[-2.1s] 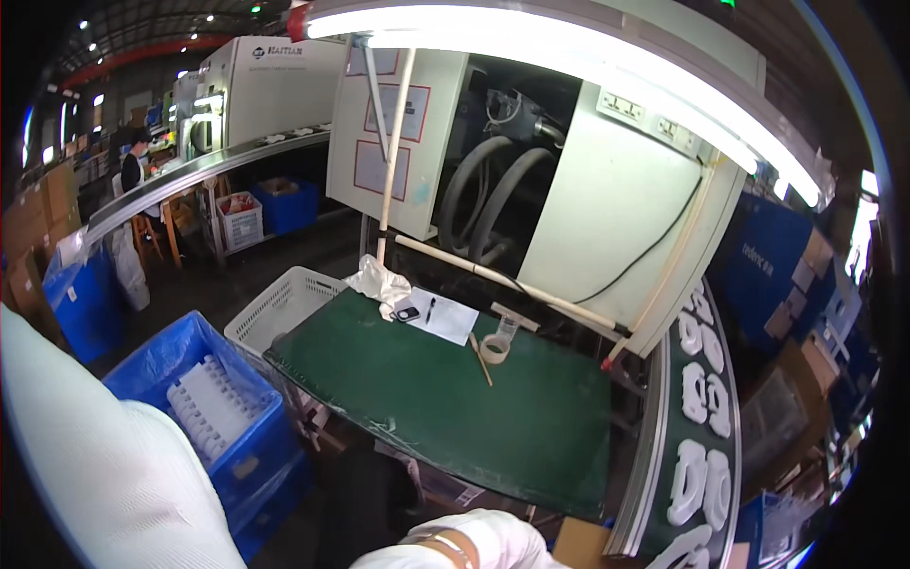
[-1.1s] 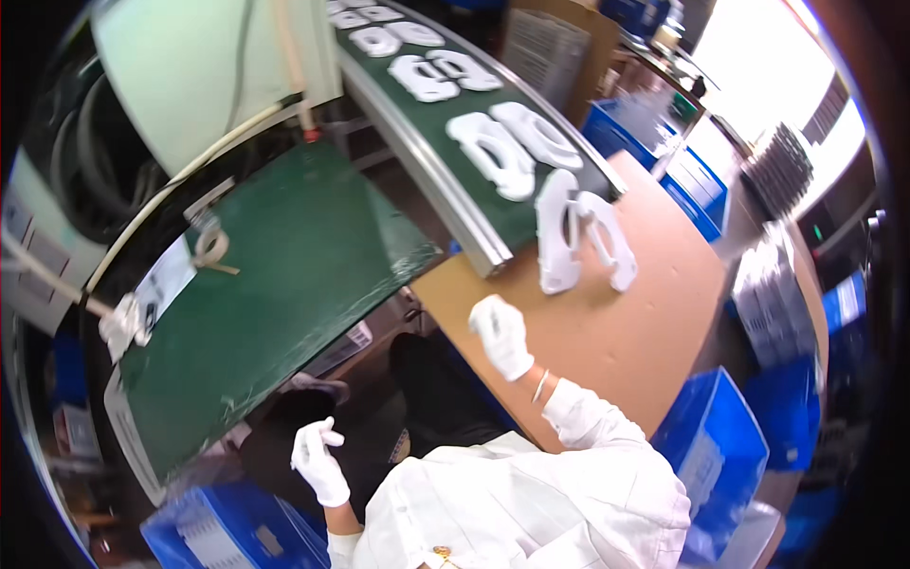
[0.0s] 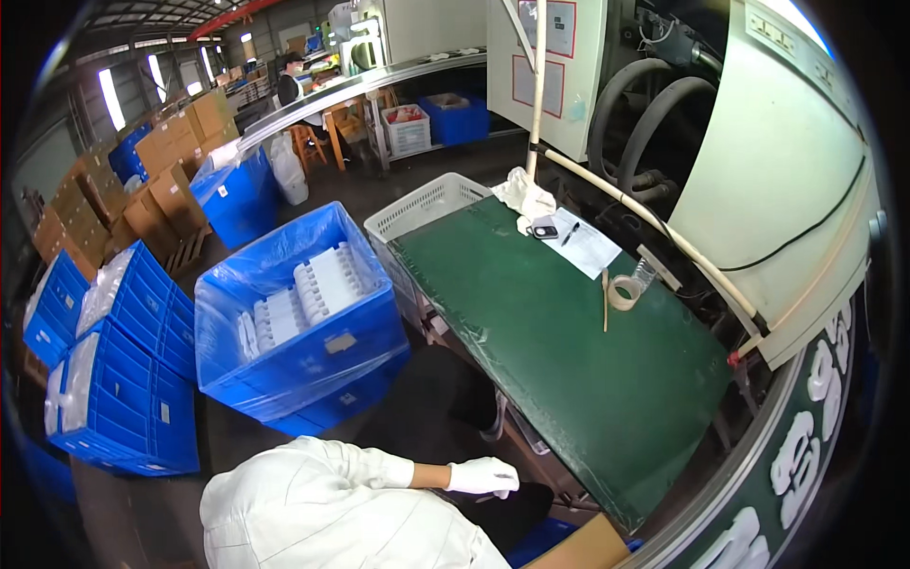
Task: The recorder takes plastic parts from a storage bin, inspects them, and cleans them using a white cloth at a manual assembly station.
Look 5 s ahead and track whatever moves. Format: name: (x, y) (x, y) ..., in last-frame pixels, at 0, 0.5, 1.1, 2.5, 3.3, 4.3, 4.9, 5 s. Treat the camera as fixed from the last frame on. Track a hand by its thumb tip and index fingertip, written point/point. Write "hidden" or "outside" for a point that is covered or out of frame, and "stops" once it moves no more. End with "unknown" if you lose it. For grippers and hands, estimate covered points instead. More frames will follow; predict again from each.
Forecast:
white plastic handle shell pair: outside (797, 502) (556, 336) (556, 345) stops
white plastic handle shell pair: (735, 542) (735, 542) (735, 542) outside (588, 413) (487, 388) (487, 351) (486, 351)
left hand: (516, 485)/(511, 491) (511, 484)/(509, 490) (457, 365)/(452, 367) (521, 488)/(524, 494) (511, 406)/(523, 385) (451, 354)/(482, 368) (459, 354)/(479, 351) (444, 338)/(479, 342)
right hand: (753, 518)/(771, 501) (765, 509)/(789, 492) (554, 375)/(567, 368) outside (605, 435)/(597, 424) (500, 413)/(501, 397) (459, 400)/(497, 361) (458, 394)/(502, 355)

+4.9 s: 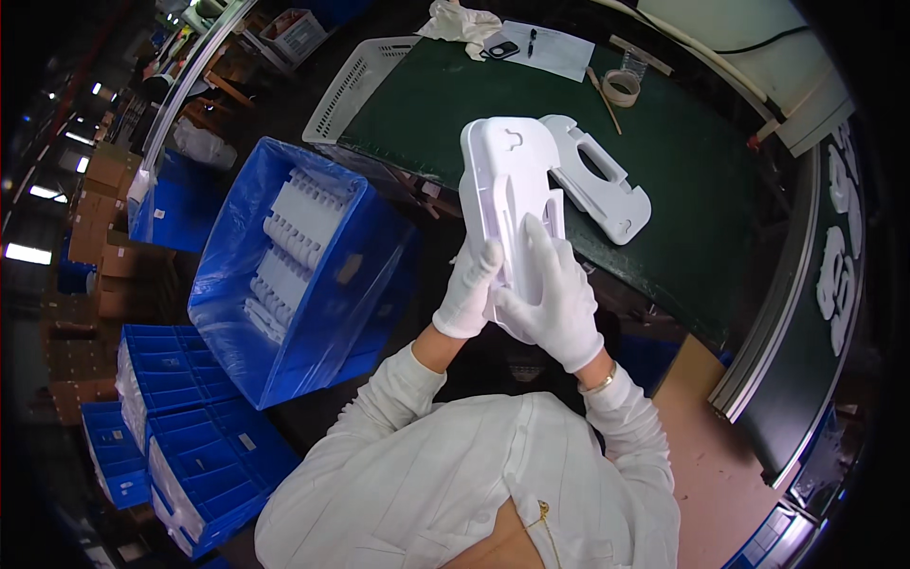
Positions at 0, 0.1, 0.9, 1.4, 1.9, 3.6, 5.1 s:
white plastic handle shell pair: (512, 213) (511, 214) (511, 211) (519, 214) (516, 211) (541, 192) (534, 259)
left hand: (492, 241)/(504, 217) (464, 231)/(498, 208) (457, 218)/(490, 197) (472, 220)/(493, 197) (471, 193)/(504, 179) (457, 205)/(443, 175) (485, 187)/(488, 183)
right hand: (516, 291)/(537, 225) (512, 285)/(540, 215) (514, 265)/(535, 201) (518, 262)/(543, 197) (520, 231)/(538, 175) (586, 261)/(595, 225) (548, 307)/(571, 270)

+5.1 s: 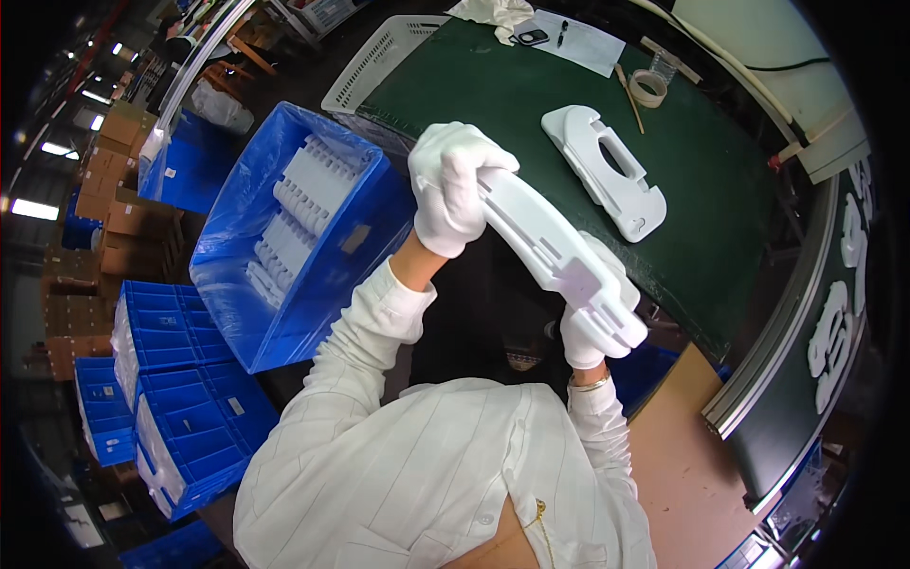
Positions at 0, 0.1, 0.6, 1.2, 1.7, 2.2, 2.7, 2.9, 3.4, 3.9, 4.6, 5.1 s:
white plastic handle shell pair: (543, 242) (533, 241) (537, 242) (547, 257) (531, 231) (515, 215) (520, 220) (522, 199) (531, 222) (518, 186) (527, 138) (519, 208)
left hand: (500, 159)/(503, 159) (488, 154)/(492, 160) (563, 231)/(554, 217) (579, 242)/(564, 250) (527, 186)/(535, 220) (514, 175)/(511, 196) (425, 142)/(459, 139) (369, 140)/(373, 120) (383, 197)/(394, 155) (392, 174)/(401, 139) (387, 137)/(439, 126) (443, 206)/(474, 197)
right hand: (552, 293)/(579, 259) (545, 299)/(571, 253) (574, 282)/(567, 258) (551, 268)/(568, 243) (537, 257)/(554, 233) (532, 242)/(541, 219) (551, 252)/(582, 231) (554, 246)/(571, 239) (595, 261)/(626, 217) (708, 206)/(682, 191) (625, 190)/(610, 175) (620, 181)/(606, 190)

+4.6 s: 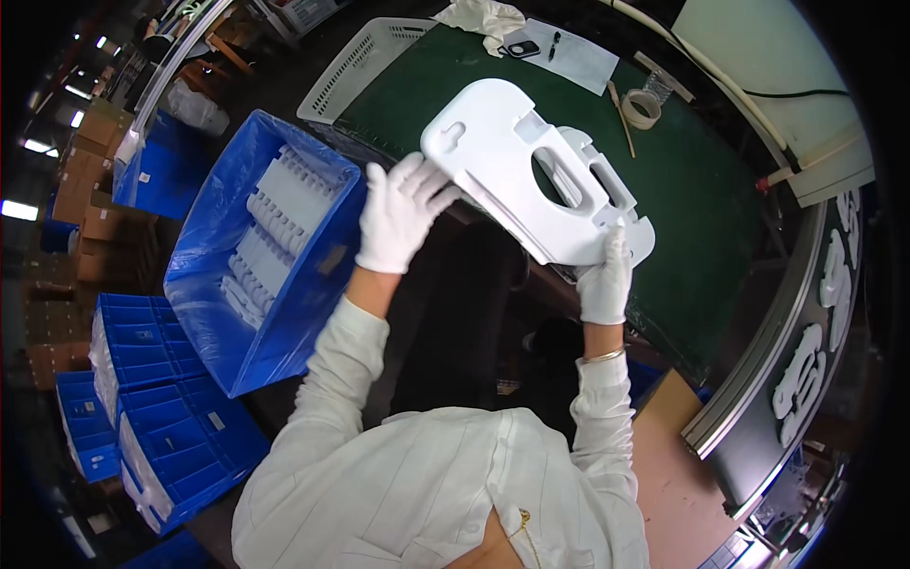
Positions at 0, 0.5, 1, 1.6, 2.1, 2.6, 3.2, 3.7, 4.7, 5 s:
white plastic handle shell pair: (611, 199) (611, 199) (611, 199) (611, 199) (605, 172) (599, 162) (578, 258) (618, 320) (618, 303) (604, 295)
white plastic handle shell pair: (523, 171) (505, 249) (689, 220) (712, 246) stops
left hand: (371, 168)/(429, 154) (432, 247)/(463, 232) (654, 313)/(671, 273) (553, 262)/(552, 269) (511, 254)/(515, 267) (506, 231)/(511, 224) (514, 228)/(513, 220) (528, 280)/(523, 272) (565, 278)/(555, 212) (560, 284)/(554, 220)
right hand: (621, 229)/(606, 210) (615, 216)/(599, 221) (654, 277)/(688, 250) (716, 250)/(736, 250) (586, 212)/(608, 180) (586, 217)/(601, 183) (605, 246)/(575, 231) (632, 255)/(590, 236) (599, 245)/(616, 209) (566, 256)/(592, 219)

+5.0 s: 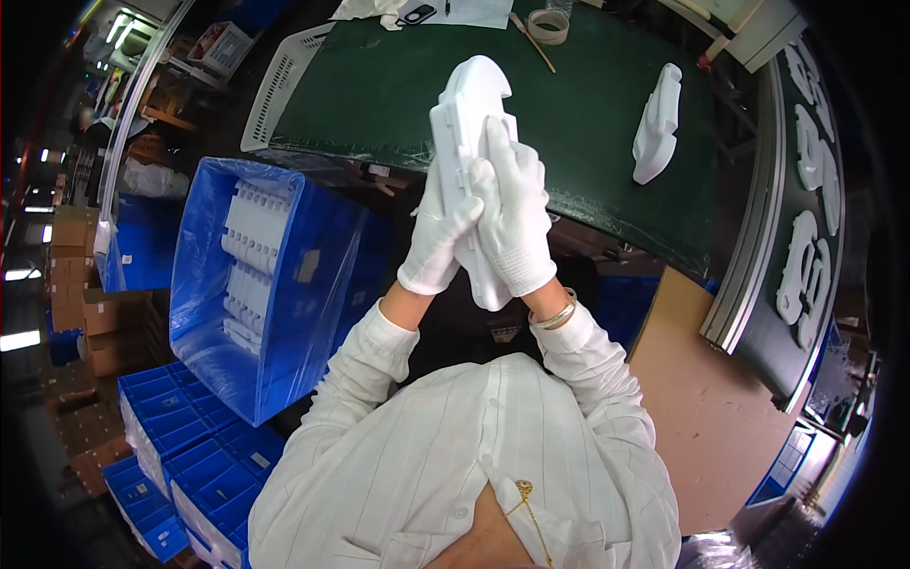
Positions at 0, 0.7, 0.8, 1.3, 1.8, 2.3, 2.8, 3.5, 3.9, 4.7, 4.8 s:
white plastic handle shell pair: (475, 171) (469, 190) (470, 195) (479, 203) (480, 203) (483, 178) (468, 150) (378, 144) (350, 183) (291, 228) (291, 226)
left hand: (471, 195)/(460, 145) (448, 159)/(457, 125) (449, 156)/(458, 121) (443, 149)/(464, 124) (439, 145)/(464, 122) (435, 145)/(460, 122) (468, 145)/(463, 130) (304, 151)/(344, 112) (258, 137)/(300, 121) (193, 141)/(277, 137) (191, 143)/(276, 138)
right hand: (475, 169)/(492, 128) (464, 215)/(495, 141) (475, 212)/(500, 138) (492, 175)/(506, 132) (483, 175)/(504, 130) (485, 182)/(513, 127) (491, 173)/(486, 119) (474, 234)/(486, 206) (493, 244)/(492, 225) (500, 246)/(512, 214) (495, 252)/(507, 216)

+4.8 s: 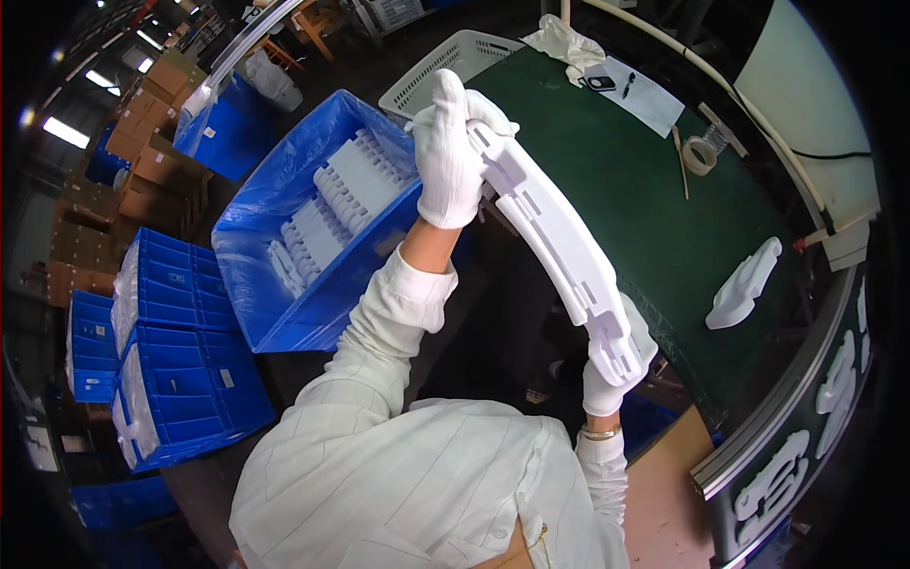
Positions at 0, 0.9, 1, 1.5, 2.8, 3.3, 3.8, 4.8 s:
white plastic handle shell pair: (552, 236) (567, 236) (571, 237) (573, 248) (570, 224) (547, 232) (563, 151) (564, 181)
left hand: (437, 80)/(503, 133) (542, 156)/(545, 172) (571, 191)/(567, 190) (599, 226)/(586, 226) (607, 243)/(600, 230) (573, 208)/(563, 205) (561, 195)/(555, 172) (530, 130)/(542, 159)
right hand: (596, 330)/(621, 307) (606, 317)/(624, 303) (605, 313)/(624, 297) (603, 318)/(616, 298) (570, 295)/(578, 288) (552, 300)/(568, 281) (561, 223)/(573, 193) (581, 201)/(594, 214)

